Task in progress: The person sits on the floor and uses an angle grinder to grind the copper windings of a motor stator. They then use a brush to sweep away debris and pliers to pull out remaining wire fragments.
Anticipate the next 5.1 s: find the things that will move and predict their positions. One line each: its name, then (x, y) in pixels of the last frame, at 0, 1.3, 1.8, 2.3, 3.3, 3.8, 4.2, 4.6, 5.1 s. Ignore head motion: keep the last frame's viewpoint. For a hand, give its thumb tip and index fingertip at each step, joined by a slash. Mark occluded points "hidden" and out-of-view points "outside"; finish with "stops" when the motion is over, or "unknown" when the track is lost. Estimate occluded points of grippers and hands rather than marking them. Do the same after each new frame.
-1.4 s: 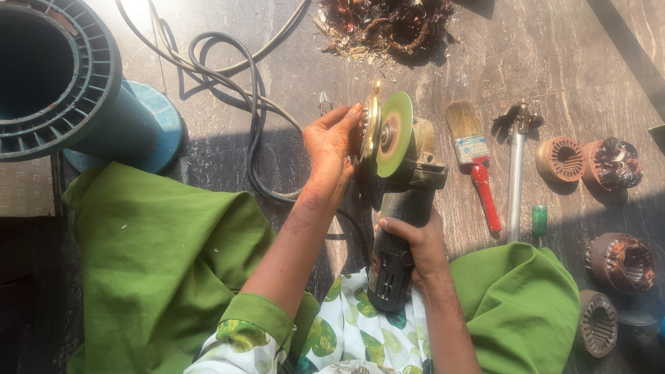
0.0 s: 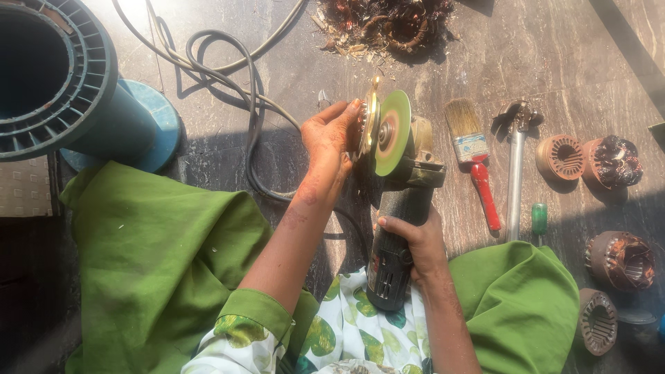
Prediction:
black angle grinder with green disc: (405, 197) (405, 197) (448, 206) (447, 211) (418, 204) (416, 201) stops
motor stator with copper windings and brass plate: (366, 123) (366, 121) (367, 122) (371, 125) (364, 146) stops
left hand: (358, 101)/(354, 99) (357, 98)/(351, 97) (355, 100)/(349, 97) (355, 121)/(354, 121) (356, 130)/(360, 133) stops
right hand: (383, 221)/(393, 203) (383, 221)/(392, 203) (422, 236)/(420, 211) (422, 240)/(420, 213) (391, 234)/(400, 207) (390, 232)/(398, 206) stops

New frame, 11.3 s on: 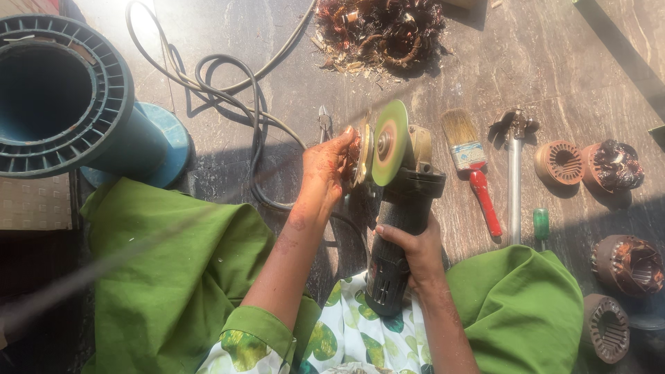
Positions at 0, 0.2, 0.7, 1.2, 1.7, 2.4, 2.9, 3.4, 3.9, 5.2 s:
black angle grinder with green disc: (404, 202) (404, 202) (405, 202) (403, 202) (404, 202) (404, 203) (401, 202) (402, 202) (424, 211) (428, 213)
right hand: (380, 230)/(393, 209) (380, 230)/(393, 208) (380, 230)/(393, 208) (380, 229)/(392, 210) (380, 229)/(394, 209) (381, 230)/(393, 211) (379, 228)/(394, 208) (379, 230)/(394, 209) (397, 239)/(404, 218) (400, 241)/(410, 216)

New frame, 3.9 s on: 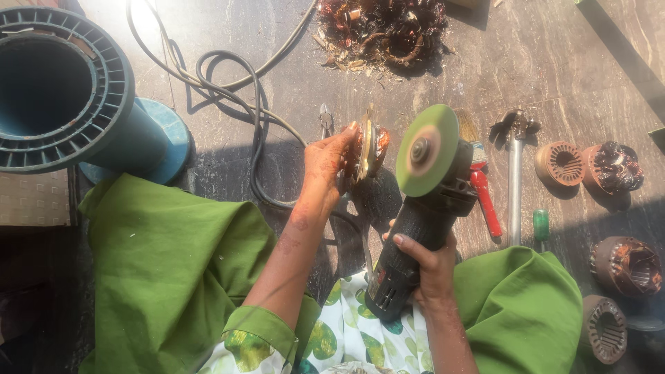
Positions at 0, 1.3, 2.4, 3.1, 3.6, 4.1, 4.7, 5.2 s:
black angle grinder with green disc: (425, 211) (429, 214) (410, 207) (408, 205) (406, 205) stops
left hand: (352, 130)/(359, 136) (351, 139)/(349, 137) (357, 139)/(355, 148) stops
right hand: (398, 239)/(405, 218) (401, 241)/(411, 216) (387, 234)/(396, 211) (383, 234)/(395, 209) (381, 233)/(394, 209) stops

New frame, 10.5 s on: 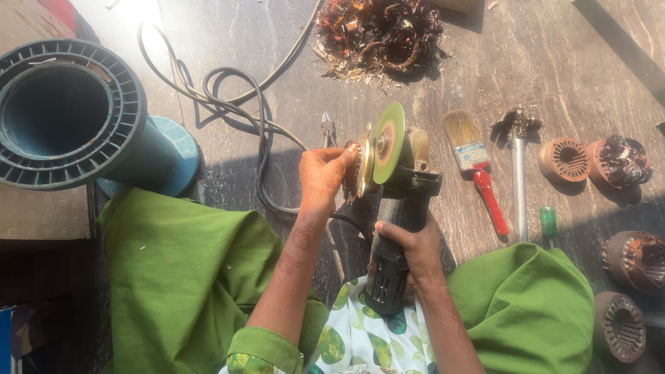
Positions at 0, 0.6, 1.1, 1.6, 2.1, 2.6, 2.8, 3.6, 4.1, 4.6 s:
black angle grinder with green disc: (402, 201) (403, 200) (404, 201) (404, 202) (405, 203) (408, 207) (416, 212) stops
motor stator with copper windings and brass plate: (359, 166) (361, 168) (362, 167) (362, 168) (362, 167) (364, 167) (366, 165) (361, 166) (365, 153) (368, 151)
left hand: (355, 147)/(358, 158) (357, 149)/(359, 160) (357, 150)/(360, 163) (357, 151)/(359, 158) (356, 150)/(359, 160) (358, 151)/(358, 154) (358, 150)/(356, 154) (351, 166)/(347, 160) (358, 152)/(352, 148) (362, 148)/(359, 147)
right hand: (381, 227)/(395, 209) (381, 226)/(395, 207) (381, 226)/(395, 209) (381, 227)/(397, 207) (382, 228)/(395, 210) (384, 233)/(396, 213) (390, 239)/(401, 217) stops

